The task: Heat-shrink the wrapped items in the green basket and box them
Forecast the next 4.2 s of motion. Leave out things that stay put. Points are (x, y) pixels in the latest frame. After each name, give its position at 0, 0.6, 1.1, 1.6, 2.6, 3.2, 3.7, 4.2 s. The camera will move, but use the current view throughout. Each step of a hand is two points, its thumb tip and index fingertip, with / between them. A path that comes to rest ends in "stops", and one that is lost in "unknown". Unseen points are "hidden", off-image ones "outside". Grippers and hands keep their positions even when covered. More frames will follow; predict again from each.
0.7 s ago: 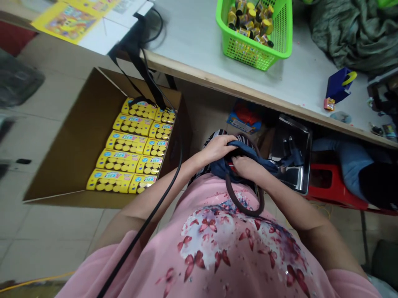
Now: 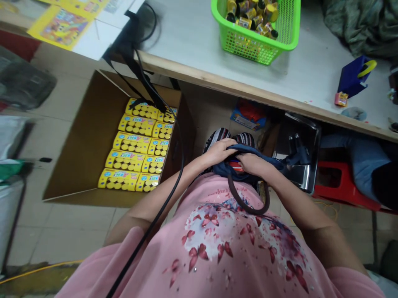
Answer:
blue-edged smartphone: hidden hidden (245, 137) (234, 145) (349, 102) outside (380, 186) (360, 181)
left hand: (236, 150)/(239, 147) (239, 145)/(243, 140) (232, 129)/(239, 128) (224, 133)/(249, 151) (350, 64)/(391, 112) outside outside (375, 156)/(395, 195)
right hand: (239, 162)/(234, 159) (241, 159)/(237, 159) (252, 141)/(243, 138) (259, 132)/(251, 127) (374, 111)/(335, 103) outside/(357, 175) (374, 206)/(333, 200) outside/(351, 170)

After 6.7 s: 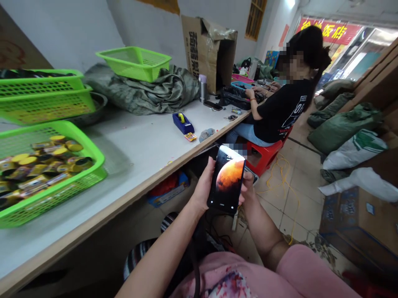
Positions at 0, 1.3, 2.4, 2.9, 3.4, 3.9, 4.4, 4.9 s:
blue-edged smartphone: (227, 180) (226, 178) (230, 180) (222, 179) (202, 179) (196, 188) (202, 187) (205, 186)
left hand: (213, 159)/(219, 163) (212, 160)/(220, 163) (216, 162)/(239, 168) (211, 162)/(230, 164) (189, 165)/(213, 165) (180, 174)/(207, 183) (187, 172)/(209, 181) (194, 172)/(218, 176)

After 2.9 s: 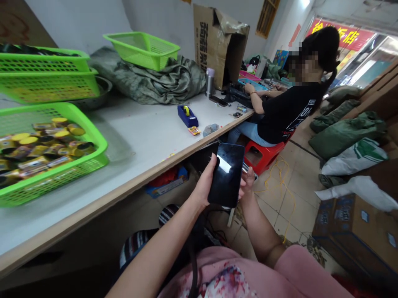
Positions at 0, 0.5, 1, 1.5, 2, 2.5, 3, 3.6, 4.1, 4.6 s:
blue-edged smartphone: (226, 175) (206, 174) (199, 182) (205, 181) (207, 180) (201, 182) (155, 190) (156, 240) (156, 257) hidden
navy handbag with brown handles: (192, 247) (192, 247) (192, 247) (192, 247) (192, 247) (192, 247) (192, 247) (173, 254) (171, 248) (173, 246)
left hand: (215, 157)/(235, 161) (193, 159)/(218, 160) (183, 166)/(211, 178) (191, 166)/(213, 176) (198, 166)/(221, 172) (190, 168)/(214, 174) (140, 187)/(168, 180) (137, 268)/(139, 257) (135, 259)/(137, 252) (133, 272)/(138, 262)
right hand: (249, 168)/(233, 180) (229, 165)/(220, 162) (223, 171)/(206, 161) (220, 177)/(207, 175) (221, 178)/(215, 180) (218, 172)/(206, 172) (170, 208)/(172, 200) (163, 248)/(161, 242) (175, 245)/(175, 238) (169, 255)/(169, 251)

